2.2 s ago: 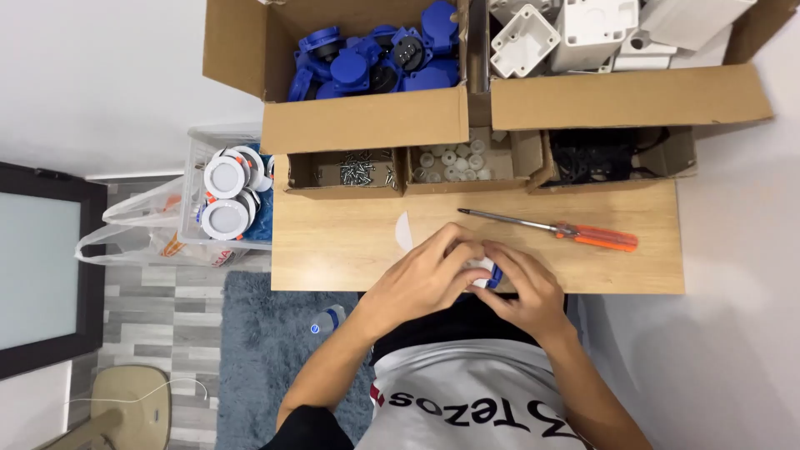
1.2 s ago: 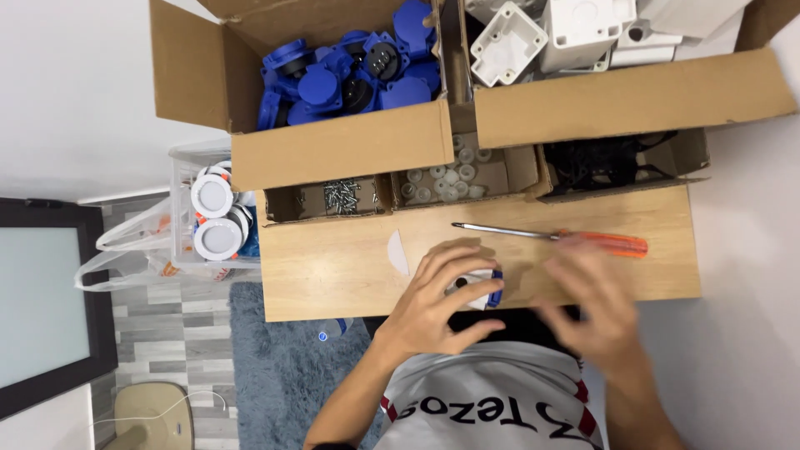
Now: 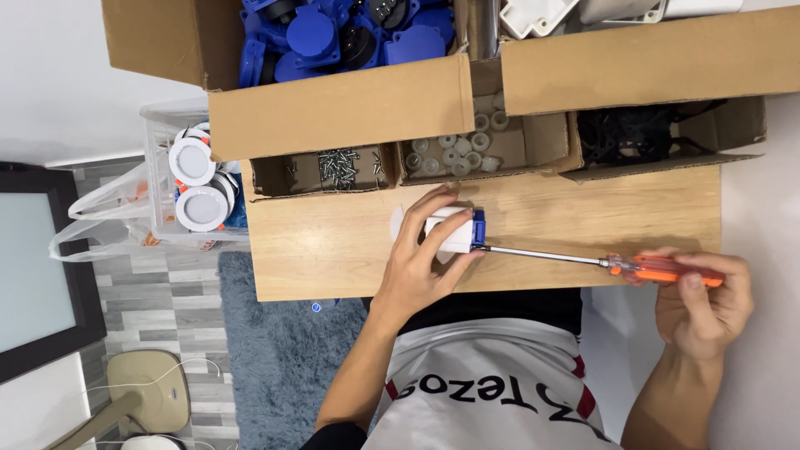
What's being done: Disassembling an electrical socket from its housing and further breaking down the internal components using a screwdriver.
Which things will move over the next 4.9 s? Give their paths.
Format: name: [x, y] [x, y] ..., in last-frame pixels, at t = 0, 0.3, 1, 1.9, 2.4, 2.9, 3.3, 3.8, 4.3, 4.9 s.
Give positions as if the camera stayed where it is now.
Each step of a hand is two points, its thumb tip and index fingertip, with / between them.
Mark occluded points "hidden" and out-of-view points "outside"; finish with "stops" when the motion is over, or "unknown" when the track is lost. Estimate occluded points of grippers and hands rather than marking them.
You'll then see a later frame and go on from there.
right hand: [689, 274]/[686, 264] [680, 271]/[669, 259] [649, 281]/[644, 254] [644, 278]/[648, 266] [652, 266]/[640, 262] [639, 282]/[652, 269] [650, 274]/[644, 266] [640, 292]/[643, 260] [638, 289]/[649, 275] [640, 288]/[650, 268]

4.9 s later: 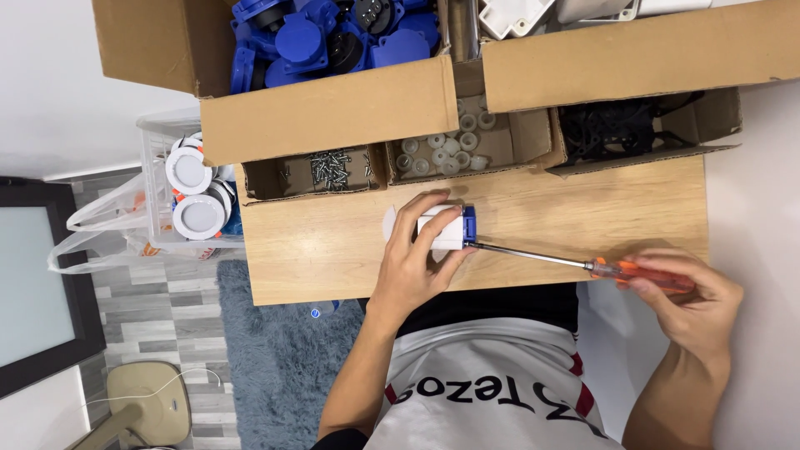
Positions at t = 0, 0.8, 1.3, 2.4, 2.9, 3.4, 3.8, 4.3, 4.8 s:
orange-handled screwdriver: [585, 265] [586, 261] [586, 265] [587, 267] [588, 260] [595, 268] [607, 272] [614, 254] [627, 248]
left hand: [475, 245]/[457, 208] [475, 246]/[457, 209] [475, 246]/[457, 209] [465, 247]/[458, 211] [466, 246]/[457, 213] [472, 247]/[460, 216] [455, 255]/[453, 244] [313, 175]/[298, 189] [483, 268]/[461, 197]
right hand: [630, 282]/[640, 262] [631, 284]/[644, 264] [634, 283]/[642, 267] [640, 281]/[637, 268] [631, 289]/[642, 288] [644, 296]/[651, 273] [662, 299]/[667, 277] [675, 291]/[685, 270] [717, 266]/[721, 256]

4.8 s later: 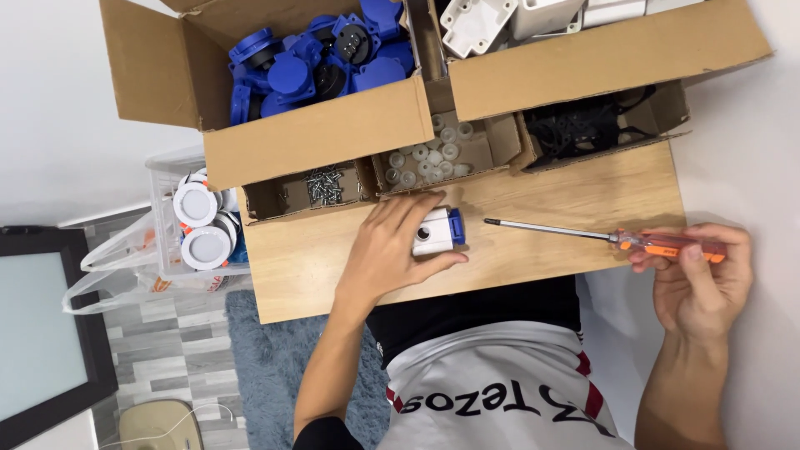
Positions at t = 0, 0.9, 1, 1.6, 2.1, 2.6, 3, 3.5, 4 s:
white socket housing with blue cap: [436, 231] [448, 244] stops
orange-handled screwdriver: [606, 236] [594, 253] [592, 255] [587, 259] [587, 261] [581, 259] stops
left hand: [467, 262]/[441, 199] [479, 266]/[465, 234] stops
right hand: [689, 244]/[693, 234] [675, 249]/[684, 240] [672, 250]/[680, 241] [654, 256]/[653, 249] [642, 261]/[642, 249] [644, 272]/[639, 240] [637, 264]/[642, 252] [635, 252]/[631, 251] [644, 259]/[624, 243]

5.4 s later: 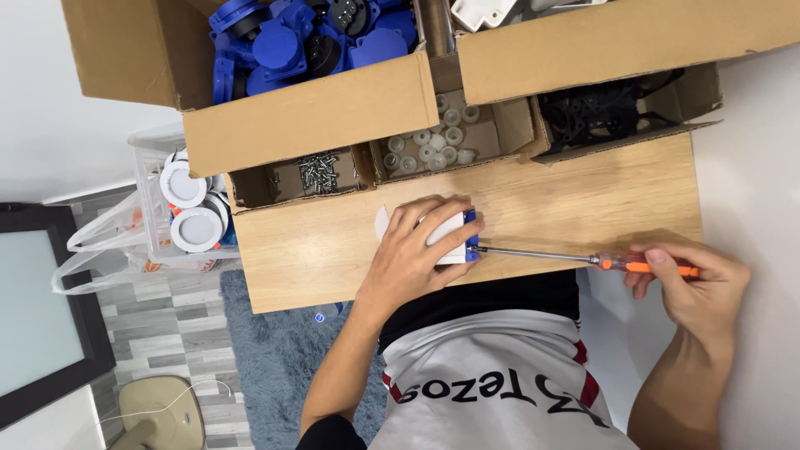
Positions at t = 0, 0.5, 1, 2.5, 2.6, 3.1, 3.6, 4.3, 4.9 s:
orange-handled screwdriver: [590, 259] [593, 255] [592, 257] [589, 253] [586, 253] [600, 260] [631, 251] [625, 240] [614, 243]
left hand: [478, 256]/[480, 223] [478, 255]/[480, 222] [480, 257]/[479, 224] [467, 248]/[479, 226] [468, 248]/[477, 225] [473, 251]/[476, 235] [375, 209]/[365, 202] [478, 275]/[446, 209] [473, 247]/[456, 229]
right hand: [649, 250]/[640, 247] [641, 272]/[657, 250] [642, 270]/[649, 252] [635, 270]/[644, 244] [645, 255]/[631, 238] [663, 270]/[666, 264] [700, 269]/[691, 254] [706, 256]/[718, 238] [708, 246]/[718, 235]

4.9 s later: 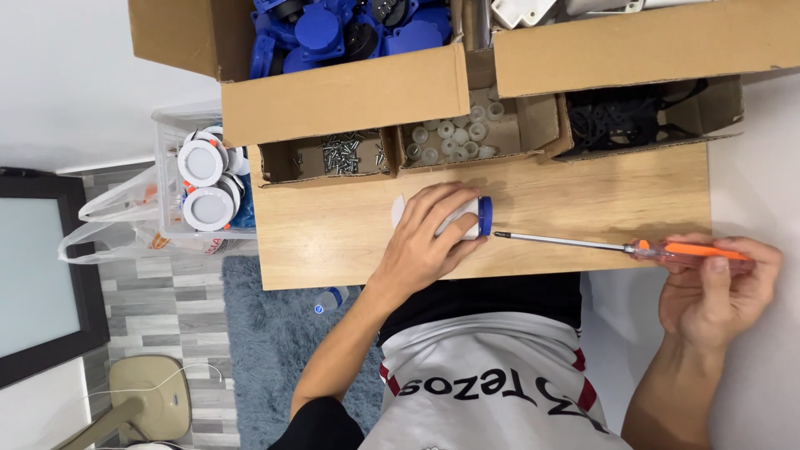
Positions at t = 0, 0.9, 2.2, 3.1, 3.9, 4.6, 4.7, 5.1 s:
orange-handled screwdriver: [624, 247] [606, 251] [597, 255] [596, 254] [598, 254] [597, 256] stops
left hand: [490, 235]/[474, 216] [484, 242]/[491, 226] [476, 239]/[494, 226] [474, 239]/[495, 225] [473, 238]/[495, 224] [477, 238]/[496, 224] [477, 238]/[496, 224] [485, 241]/[501, 225]
right hand: [717, 256]/[727, 246] [686, 250]/[680, 246] [644, 273]/[661, 255] [647, 274]/[648, 240] [664, 245]/[651, 244] [664, 251]/[651, 251] [656, 257]/[652, 249] [638, 268]/[649, 248]

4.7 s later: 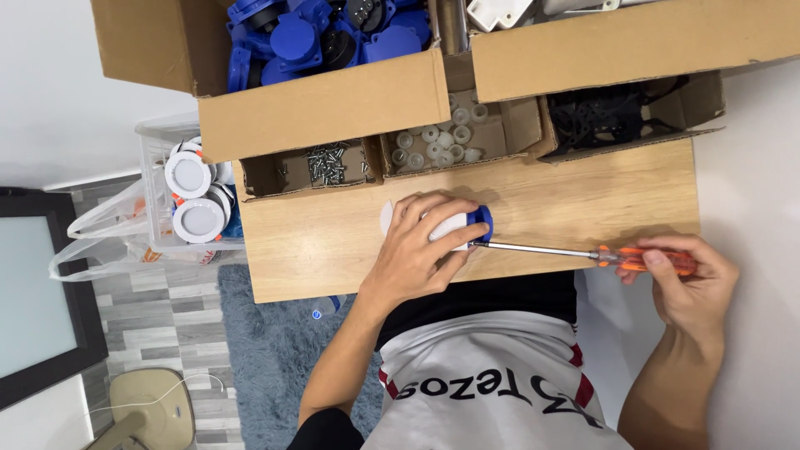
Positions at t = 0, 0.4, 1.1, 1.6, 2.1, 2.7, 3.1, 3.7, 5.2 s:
orange-handled screwdriver: [589, 254] [583, 253] [592, 251] [590, 248] [592, 249] [594, 250] [606, 253] [626, 246] [608, 244]
left hand: [467, 244]/[484, 229] [475, 245]/[490, 229] [478, 245]/[487, 227] [474, 245]/[485, 229] [477, 240]/[487, 226] [476, 240]/[486, 229] [480, 240]/[482, 229] [445, 235]/[441, 224] [476, 246]/[467, 227]
right hand: [648, 252]/[644, 245] [630, 265]/[640, 245] [641, 269]/[649, 242] [632, 262]/[654, 242] [642, 257]/[655, 243] [647, 267]/[665, 250] [659, 271]/[685, 265] [683, 267]/[705, 257] [696, 246]/[698, 236]

